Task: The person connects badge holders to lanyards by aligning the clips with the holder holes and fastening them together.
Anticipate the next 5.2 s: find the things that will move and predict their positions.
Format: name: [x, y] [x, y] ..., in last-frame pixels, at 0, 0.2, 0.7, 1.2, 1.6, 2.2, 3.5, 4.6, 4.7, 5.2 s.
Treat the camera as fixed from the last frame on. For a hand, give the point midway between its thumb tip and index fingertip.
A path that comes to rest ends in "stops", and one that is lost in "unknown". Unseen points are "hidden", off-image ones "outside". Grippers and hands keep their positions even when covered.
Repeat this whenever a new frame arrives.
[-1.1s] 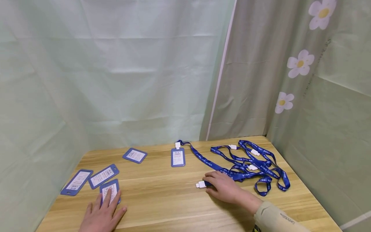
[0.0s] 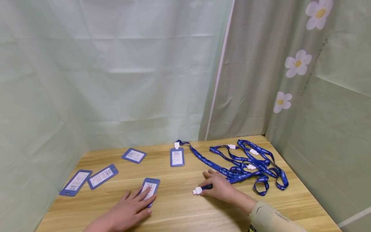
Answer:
blue badge holder: [149, 191] [154, 190] [162, 187] [161, 188] [163, 190] [164, 191] [168, 181] stops
blue lanyard with white clip: [234, 179] [234, 179] [236, 175] [236, 176] [236, 177] [237, 177] [234, 175] [231, 173] [231, 173] [228, 172]
left hand: [148, 204] [152, 203] [158, 199] [154, 189] [154, 192] [153, 194] [156, 182] stops
right hand: [193, 191] [194, 191] [196, 186] [195, 185] [196, 185] [198, 185] [195, 177] [191, 175] [190, 176] [187, 177]

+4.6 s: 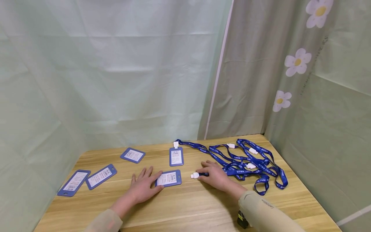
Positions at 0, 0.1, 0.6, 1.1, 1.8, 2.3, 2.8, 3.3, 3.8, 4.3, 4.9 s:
blue lanyard with white clip: [231, 173] [230, 172] [227, 172] [225, 172] stops

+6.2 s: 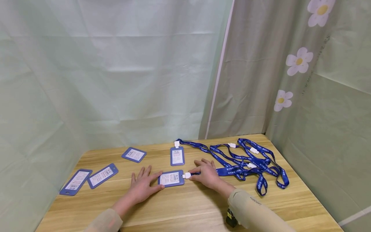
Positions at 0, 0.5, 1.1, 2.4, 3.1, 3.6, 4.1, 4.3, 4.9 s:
blue badge holder: [171, 179] hidden hidden [171, 178] [167, 180] [158, 181] [151, 182] [149, 182] [145, 183]
blue lanyard with white clip: hidden [223, 172] [223, 172] [222, 172] [223, 173] [203, 174] [201, 174] stops

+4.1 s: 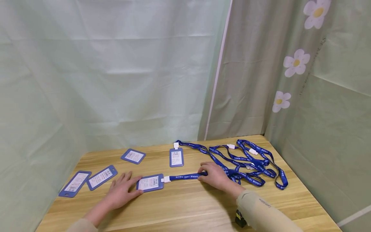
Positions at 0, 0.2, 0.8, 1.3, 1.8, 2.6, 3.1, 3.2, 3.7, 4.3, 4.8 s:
blue badge holder: [150, 183] [148, 184] [143, 184] [141, 184] [141, 185] [141, 182] [142, 175] [143, 173] [148, 167] [149, 166] [150, 164]
blue lanyard with white clip: [199, 175] [198, 176] [197, 177] [185, 182] [193, 185] [187, 185] [172, 180] [171, 179] [170, 173] [174, 172] [173, 170]
left hand: [136, 184] [134, 185] [129, 187] [128, 192] [126, 194] [127, 202] [136, 192] [137, 190] [145, 182] [147, 180] [149, 177]
right hand: [192, 177] [193, 176] [194, 179] [181, 186] [186, 187] [190, 201] [170, 192] [168, 190] [169, 184] [188, 184] [186, 180]

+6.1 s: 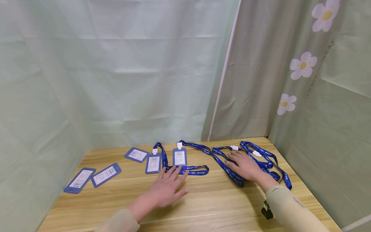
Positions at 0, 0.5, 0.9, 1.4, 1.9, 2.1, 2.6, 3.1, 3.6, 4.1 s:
blue lanyard with white clip: [274, 166] [274, 166] [262, 165] [259, 163] [258, 163] [258, 163] [260, 163] [266, 160] [270, 158] [269, 165]
left hand: [182, 180] [202, 181] [216, 187] [225, 189] [229, 183] [228, 181] [226, 182] [216, 182] [205, 181] [197, 186]
right hand: [221, 160] [239, 154] [256, 155] [252, 154] [252, 155] [253, 156] [253, 151] [258, 140] [278, 127] [252, 138]

